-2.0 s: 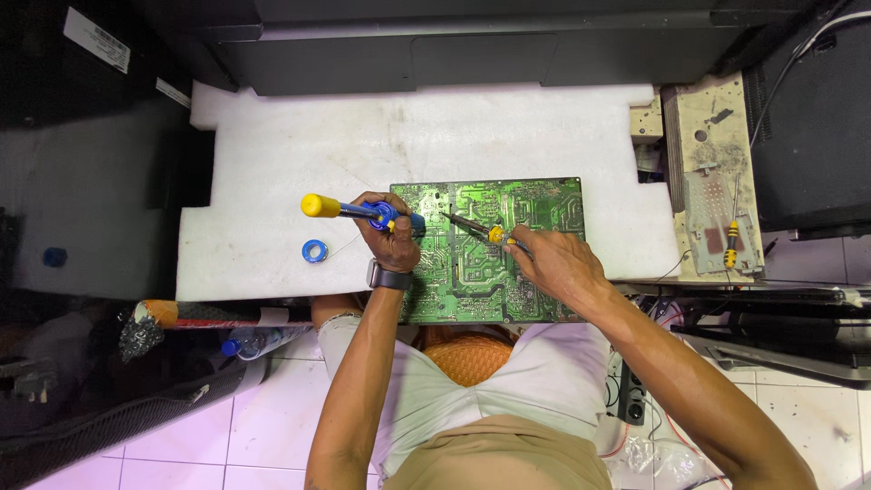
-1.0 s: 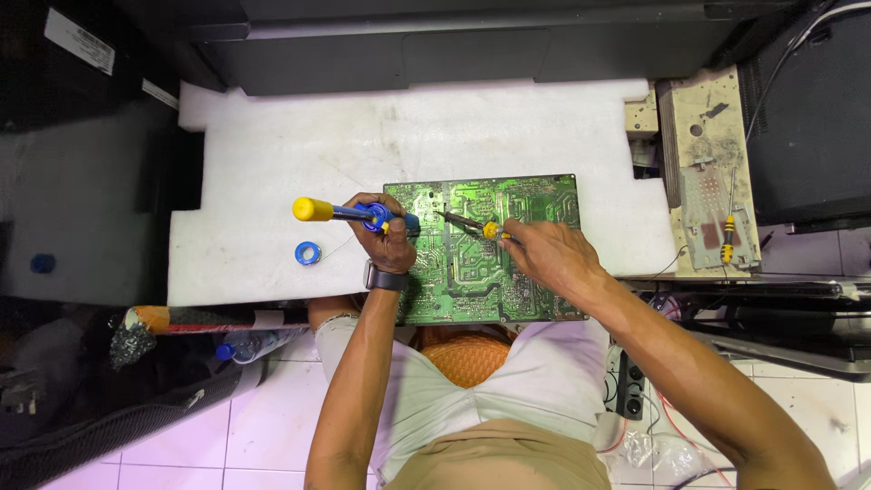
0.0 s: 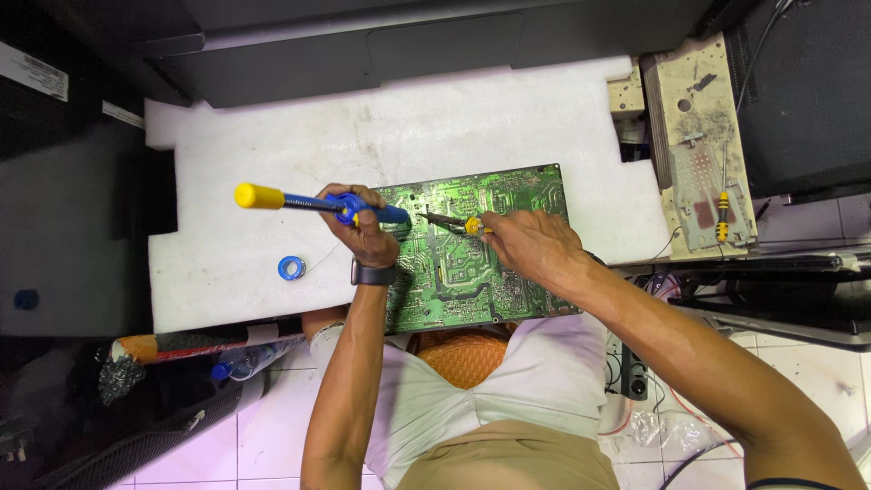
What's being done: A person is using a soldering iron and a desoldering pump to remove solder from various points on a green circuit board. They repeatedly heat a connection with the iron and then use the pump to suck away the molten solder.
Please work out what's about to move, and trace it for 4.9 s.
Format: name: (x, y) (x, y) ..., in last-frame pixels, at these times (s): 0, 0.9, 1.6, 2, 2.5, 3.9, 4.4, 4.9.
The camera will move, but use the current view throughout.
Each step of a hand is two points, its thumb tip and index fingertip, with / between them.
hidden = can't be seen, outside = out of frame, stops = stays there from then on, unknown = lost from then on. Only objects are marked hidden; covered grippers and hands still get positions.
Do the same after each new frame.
blue and yellow desoldering pump: (343, 207) (358, 188) (380, 220) (380, 301) (449, 349) (500, 373) (357, 240) (348, 225)
soldering iron with yellow collar: (474, 227) (474, 225) (521, 239) (521, 236) (520, 262) (504, 277) (522, 244) (490, 252)
left hand: (363, 209)/(344, 187) (382, 189)/(364, 171) (411, 221)/(390, 197) (402, 297)/(383, 281) (435, 359)/(442, 338) (506, 371)/(515, 347) (371, 252)/(362, 231) (367, 228)/(353, 222)
right hand: (494, 237)/(490, 236) (495, 236)/(492, 236) (549, 253)/(542, 245) (541, 259)/(541, 239) (539, 288)/(526, 278) (513, 306)/(512, 301) (536, 268)/(540, 246) (503, 270)/(505, 257)

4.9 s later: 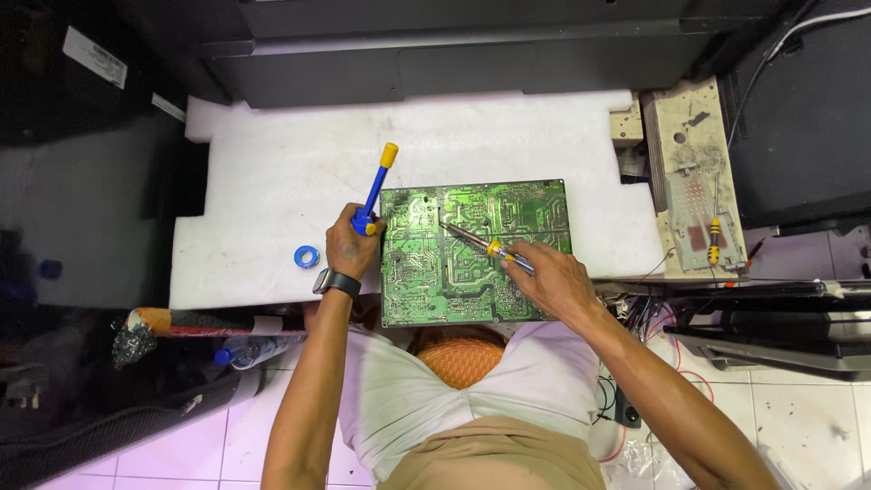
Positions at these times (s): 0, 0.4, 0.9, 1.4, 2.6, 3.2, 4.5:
blue and yellow desoldering pump: (365, 218) (379, 225) (376, 228) (376, 227) (380, 227) stops
soldering iron with yellow collar: (495, 249) (487, 246) (483, 245) (481, 248) (476, 259) stops
left hand: (382, 222)/(370, 216) (402, 233)/(383, 227) (398, 231)/(380, 229) (398, 229)/(380, 228) (401, 230)/(383, 228) stops
right hand: (507, 265)/(508, 255) (503, 261)/(502, 252) (499, 259)/(498, 250) (499, 260)/(498, 253) (487, 279)/(488, 270) stops

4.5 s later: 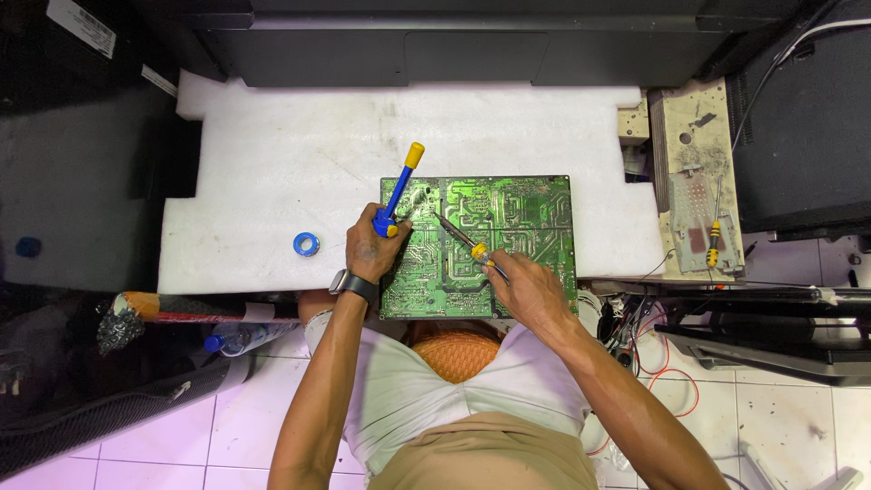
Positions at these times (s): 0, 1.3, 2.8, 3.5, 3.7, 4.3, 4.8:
blue and yellow desoldering pump: (385, 218) (375, 203) (366, 208) (372, 205) (371, 204) (379, 201) (370, 204)
soldering iron with yellow collar: (479, 252) (479, 251) (479, 251) (485, 234) stops
left hand: (408, 222)/(389, 217) (399, 180)/(381, 184) (397, 192)/(375, 191) stops
right hand: (489, 271)/(490, 266) (489, 271)/(489, 264) (487, 270)/(487, 262) (502, 248)/(495, 244) (506, 246)/(498, 239) (505, 253)/(497, 249) (501, 252)/(499, 248)

